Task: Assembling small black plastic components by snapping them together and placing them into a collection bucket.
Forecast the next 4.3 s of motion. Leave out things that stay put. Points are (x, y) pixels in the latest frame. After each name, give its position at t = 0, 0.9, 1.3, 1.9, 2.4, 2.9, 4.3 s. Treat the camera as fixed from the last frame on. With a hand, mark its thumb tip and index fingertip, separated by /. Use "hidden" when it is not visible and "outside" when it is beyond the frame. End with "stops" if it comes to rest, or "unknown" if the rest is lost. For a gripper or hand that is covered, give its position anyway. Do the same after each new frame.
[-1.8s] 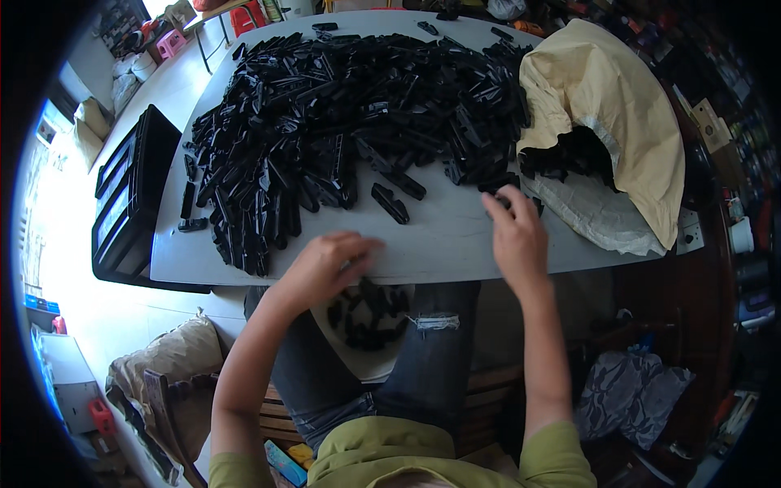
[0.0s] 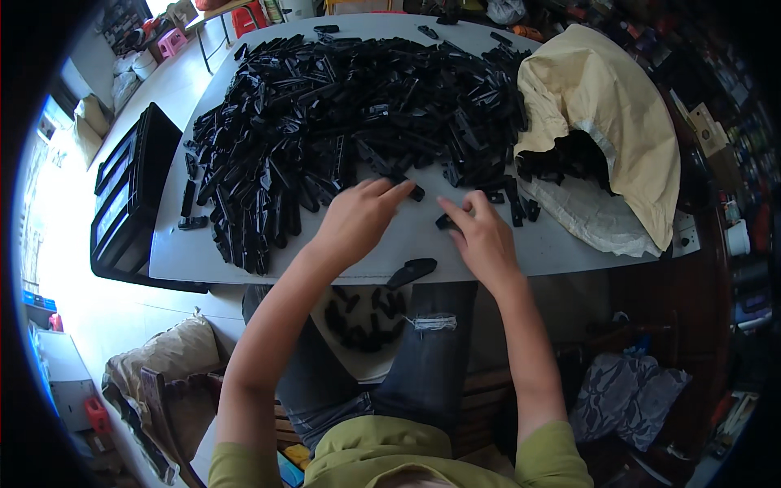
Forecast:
long black plastic shell: (409, 189) (401, 244) hidden hidden hidden hidden hidden
small black plastic clip: (447, 221) (424, 249) hidden hidden hidden hidden hidden
long black plastic shell: hidden (364, 190) (376, 210) (397, 242) (402, 257) hidden hidden
small black plastic clip: hidden (518, 216) (517, 215) (480, 233) (426, 260) hidden hidden
small black plastic clip: hidden hidden hidden (466, 206) (466, 206) (475, 210) (443, 251)
left hand: (395, 220)/(413, 195) (395, 255)/(400, 237) (367, 198)/(364, 184) (400, 255)/(396, 227) (391, 265)/(395, 249) (428, 206)/(447, 192) (411, 249)/(421, 235)
right hand: (452, 232)/(449, 206) (414, 262)/(416, 243) (509, 216)/(516, 208) (478, 244)/(479, 232) (434, 272)/(435, 253) (468, 225)/(461, 205) (437, 258)/(448, 243)

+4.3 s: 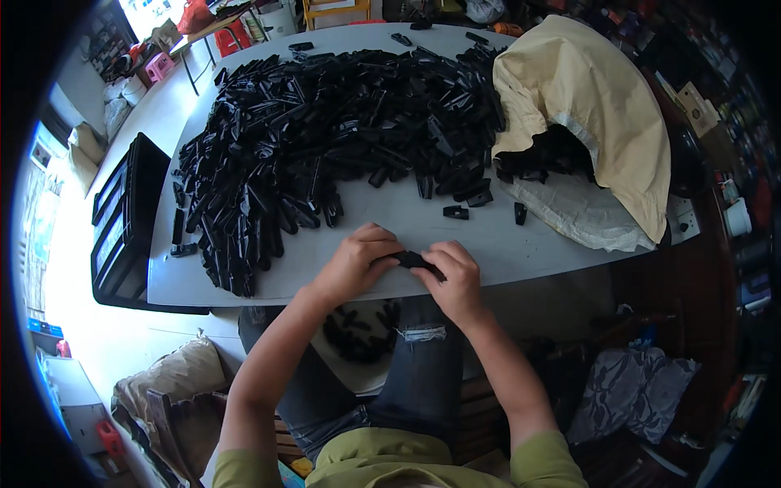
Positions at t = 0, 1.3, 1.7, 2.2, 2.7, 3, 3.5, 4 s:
long black plastic shell: hidden (403, 244) (403, 259) (397, 269) hidden hidden hidden hidden
small black plastic clip: hidden (458, 256) (423, 261) (432, 264) hidden hidden hidden hidden
small black plastic clip: hidden hidden (351, 240) (351, 240) (351, 240) (365, 234) (400, 259) (387, 270)
left hand: (391, 263)/(399, 248) (389, 256)/(401, 245) (390, 283)/(397, 270) (389, 279)/(391, 266) (358, 309)/(361, 294) (328, 203)/(347, 187) (376, 277)/(380, 258) (371, 282)/(372, 264)
right hand: (418, 269)/(427, 254) (456, 258)/(463, 247) (417, 266)/(420, 249) (427, 277)/(427, 257) (374, 276)/(368, 249) (375, 238)/(367, 222) (404, 266)/(401, 245) (393, 280)/(391, 260)

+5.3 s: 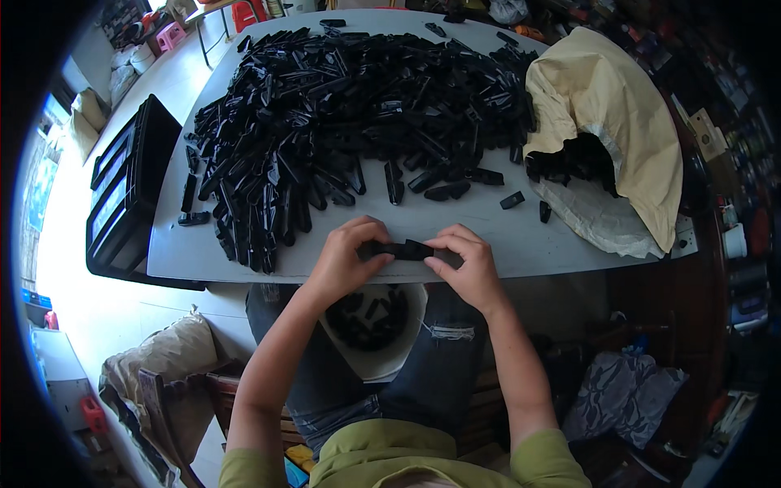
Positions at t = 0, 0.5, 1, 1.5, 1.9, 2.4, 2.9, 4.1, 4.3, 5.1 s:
long black plastic shell: (394, 182) (394, 182) (393, 186) (378, 216) (379, 221) (392, 238) (409, 254) (430, 233) (424, 236) hidden
small black plastic clip: (512, 200) (512, 200) (503, 208) (496, 224) (496, 224) (496, 224) (467, 244) (470, 232) (442, 242) hidden
left hand: (385, 258)/(386, 239) (392, 261)/(394, 247) (392, 209)/(395, 191) (369, 234)/(369, 212) (370, 243)/(371, 222) (378, 254)/(383, 235) (391, 266)/(398, 250) (409, 248)/(416, 227) (407, 250)/(416, 232) (458, 202)/(462, 172)
right hand: (431, 260)/(430, 242) (426, 259)/(423, 241) (498, 215)/(495, 199) (491, 234)/(501, 209) (528, 476)/outside (536, 486)/outside (461, 250)/(468, 235) (465, 238)/(465, 211) (443, 254)/(445, 230) (529, 159)/(550, 138)

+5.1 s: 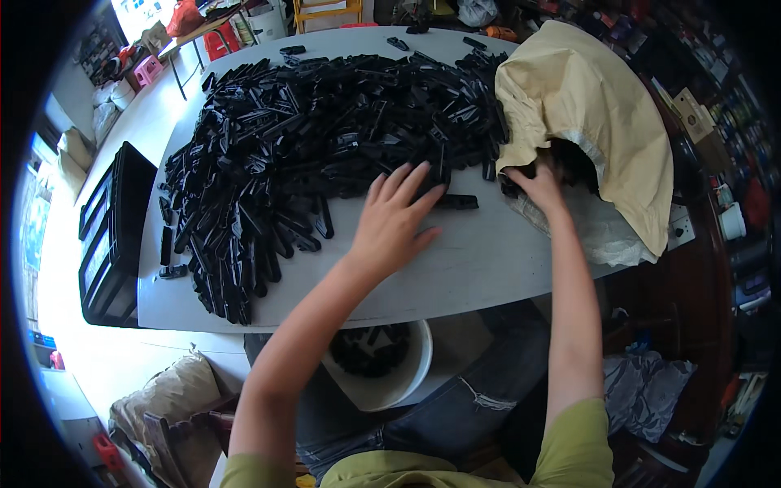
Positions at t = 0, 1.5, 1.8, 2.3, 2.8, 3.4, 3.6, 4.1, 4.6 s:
long black plastic shell: hidden (373, 296) (372, 304) (376, 309) (372, 326) hidden hidden hidden hidden
small black plastic clip: hidden (462, 247) (398, 299) (400, 310) hidden hidden hidden hidden hidden
long black plastic shell: hidden (341, 250) (341, 250) (341, 250) (341, 250) (348, 303) (360, 308) hidden hidden
small black plastic clip: hidden (441, 268) (441, 268) (441, 268) (441, 268) (372, 301) (386, 309) hidden hidden
long black plastic shell: hidden (371, 249) (371, 249) (371, 249) (371, 249) (371, 249) (371, 249) (365, 262) (366, 297)
small black plastic clip: hidden hidden hidden hidden hidden (439, 243) (439, 243) (438, 246) (404, 285)
left hand: (427, 230)/(428, 199) (359, 310)/(362, 289) (363, 313)/(366, 296) (359, 316)/(364, 299) (357, 324)/(364, 303) (347, 312)/(346, 295) (350, 315)/(352, 298) (377, 279)/(378, 252) (359, 306)/(362, 288)
right hand: (503, 170)/(523, 144) (458, 257)/(453, 226) (397, 308)/(392, 272) (401, 320)/(395, 296) (407, 307)/(413, 284) (382, 309)/(380, 287) (396, 316)/(392, 295) (447, 254)/(444, 241) (413, 288)/(400, 260)

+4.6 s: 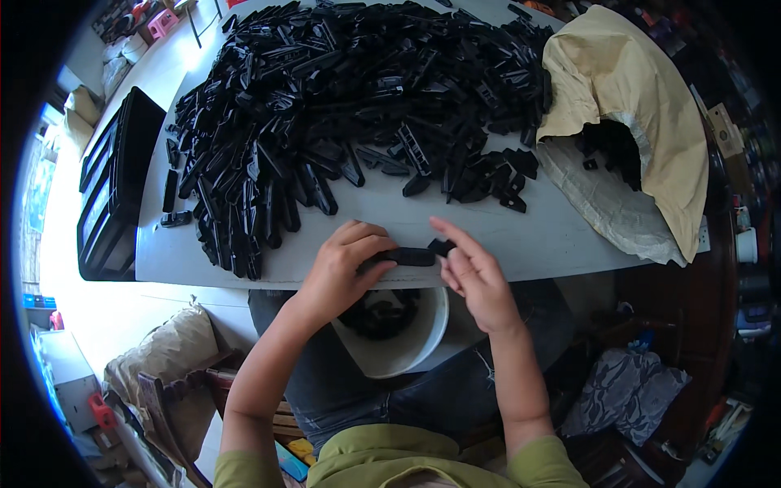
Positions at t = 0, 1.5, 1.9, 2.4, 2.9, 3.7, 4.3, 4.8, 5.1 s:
long black plastic shell: (421, 182) hidden (413, 197) (411, 252) (423, 278) hidden hidden hidden hidden
small black plastic clip: (514, 203) (509, 213) (518, 229) (441, 254) hidden hidden hidden hidden hidden
long black plastic shell: hidden hidden (378, 156) (378, 156) (378, 156) (400, 247) (422, 281) hidden hidden
small black plastic clip: hidden hidden hidden hidden (467, 204) (435, 248) hidden hidden hidden
long black plastic shell: (415, 148) (415, 148) (415, 148) (415, 148) (415, 148) (415, 148) (415, 148) (398, 229) (405, 235)
left hand: (387, 265)/(393, 246) (412, 204)/(410, 177) (393, 212)/(395, 182) (397, 262)/(404, 239) (398, 258)/(411, 237) (398, 257)/(406, 237) (407, 224)/(427, 196) (389, 233)/(397, 210) (398, 263)/(406, 238)
right hand: (451, 251)/(438, 220) (508, 215)/(511, 200) (504, 232)/(505, 205) (431, 267)/(438, 237) (442, 255)/(441, 233) (436, 258)/(441, 235) (440, 232)/(453, 204) (469, 230)/(467, 204) (468, 234)/(471, 213)

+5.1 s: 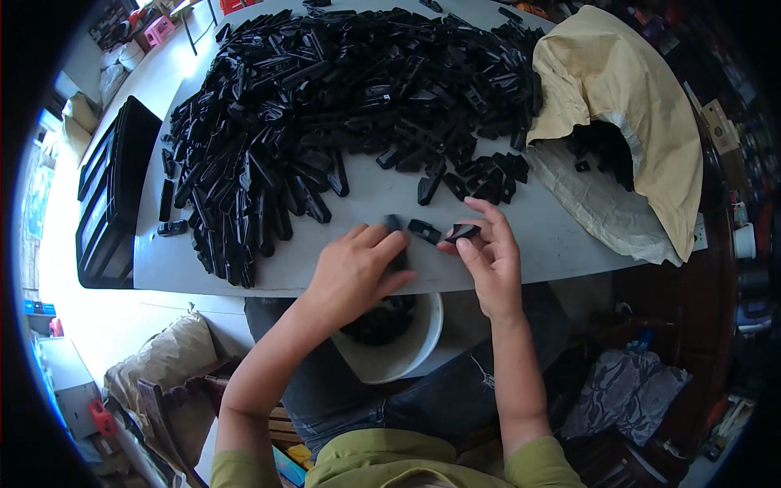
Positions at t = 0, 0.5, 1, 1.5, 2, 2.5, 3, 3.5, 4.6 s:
long black plastic shell: (395, 242) (387, 265) (392, 270) hidden hidden hidden hidden hidden hidden
small black plastic clip: (461, 233) (421, 261) (416, 269) hidden hidden hidden hidden hidden hidden
small black plastic clip: (425, 231) (425, 231) (425, 231) (490, 251) (442, 248) (434, 267) hidden hidden hidden
long black plastic shell: (431, 181) (431, 181) (431, 181) (428, 178) (408, 258) (407, 263) hidden hidden hidden
small black plastic clip: hidden hidden hidden hidden (469, 212) (469, 212) (475, 213) (429, 243) hidden
long black plastic shell: hidden hidden hidden hidden hidden (421, 154) (423, 158) (396, 241) (403, 277)
long black plastic shell: hidden hidden hidden hidden hidden hidden hidden (401, 154) (404, 223)
small black plastic clip: hidden hidden hidden hidden hidden hidden hidden (475, 198) (428, 266)
left hand: (390, 270)/(396, 245) (384, 279)/(392, 255) (386, 277)/(395, 261) (420, 190)/(416, 176) (399, 271)/(398, 253) (403, 275)/(404, 259) (418, 175)/(419, 151) (396, 251)/(403, 231) (388, 224)/(399, 202)
right hand: (458, 240)/(461, 219) (416, 272)/(427, 249) (410, 282)/(413, 259) (488, 250)/(486, 234) (432, 257)/(433, 229) (421, 276)/(426, 254) (477, 221)/(475, 200) (436, 253)/(437, 230) (446, 265)/(429, 253)

